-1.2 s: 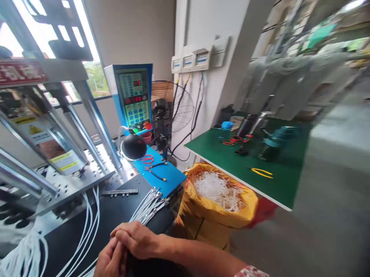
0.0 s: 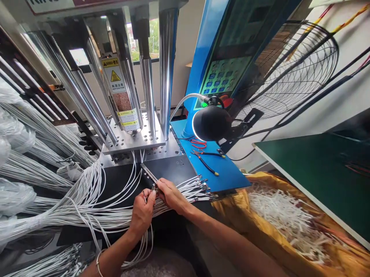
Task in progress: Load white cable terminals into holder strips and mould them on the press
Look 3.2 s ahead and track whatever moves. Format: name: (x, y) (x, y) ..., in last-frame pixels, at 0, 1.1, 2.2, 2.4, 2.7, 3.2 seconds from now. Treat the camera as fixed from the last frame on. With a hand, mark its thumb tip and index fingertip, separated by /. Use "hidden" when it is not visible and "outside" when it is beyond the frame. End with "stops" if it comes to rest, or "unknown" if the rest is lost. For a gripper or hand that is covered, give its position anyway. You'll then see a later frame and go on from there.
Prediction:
metal holder strip: (150, 176) (148, 180) (150, 182) (156, 179) stops
small bunch of white cables: (146, 242) (145, 236) (140, 233) (144, 231) stops
left hand: (156, 191)/(153, 202) (154, 189)/(152, 198) (142, 184)/(138, 195) (138, 181)/(140, 183) (142, 181)/(146, 182) (150, 184)/(152, 193)
right hand: (157, 181)/(161, 190) (156, 186)/(160, 193) (160, 188)/(154, 189) (161, 188)/(155, 185) (161, 192)/(156, 185) (161, 192)/(154, 184)

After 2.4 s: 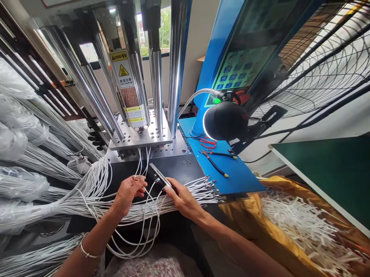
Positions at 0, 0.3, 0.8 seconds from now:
left hand: (143, 177)/(145, 179) (147, 178)/(151, 179) (154, 181)/(156, 190)

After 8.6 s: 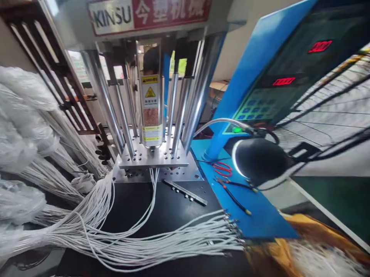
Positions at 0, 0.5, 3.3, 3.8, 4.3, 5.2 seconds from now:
metal holder strip: (185, 192) (185, 192) hidden (181, 202) (178, 204) (170, 208)

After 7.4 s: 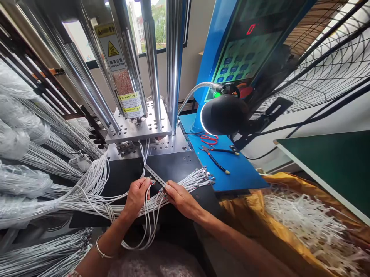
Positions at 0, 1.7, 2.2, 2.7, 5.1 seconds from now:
metal holder strip: hidden hidden (146, 139) (166, 160) (169, 160)
metal holder strip: (157, 178) (172, 184) (172, 184) (172, 184) hidden
small bunch of white cables: (143, 158) (130, 159) (49, 214) hidden hidden
small bunch of white cables: (148, 223) (161, 195) (161, 195) (161, 195) (148, 167)
left hand: (151, 179)/(153, 186) (142, 145)/(145, 146) (124, 180)/(131, 187) (126, 165)/(122, 155) (142, 142)/(139, 134)

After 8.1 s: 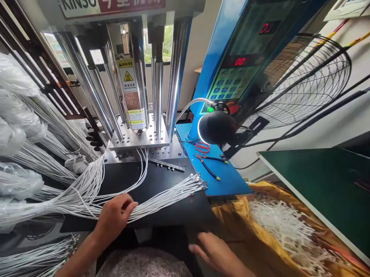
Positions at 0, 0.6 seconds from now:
left hand: (136, 205)/(131, 212) (155, 187)/(152, 194)

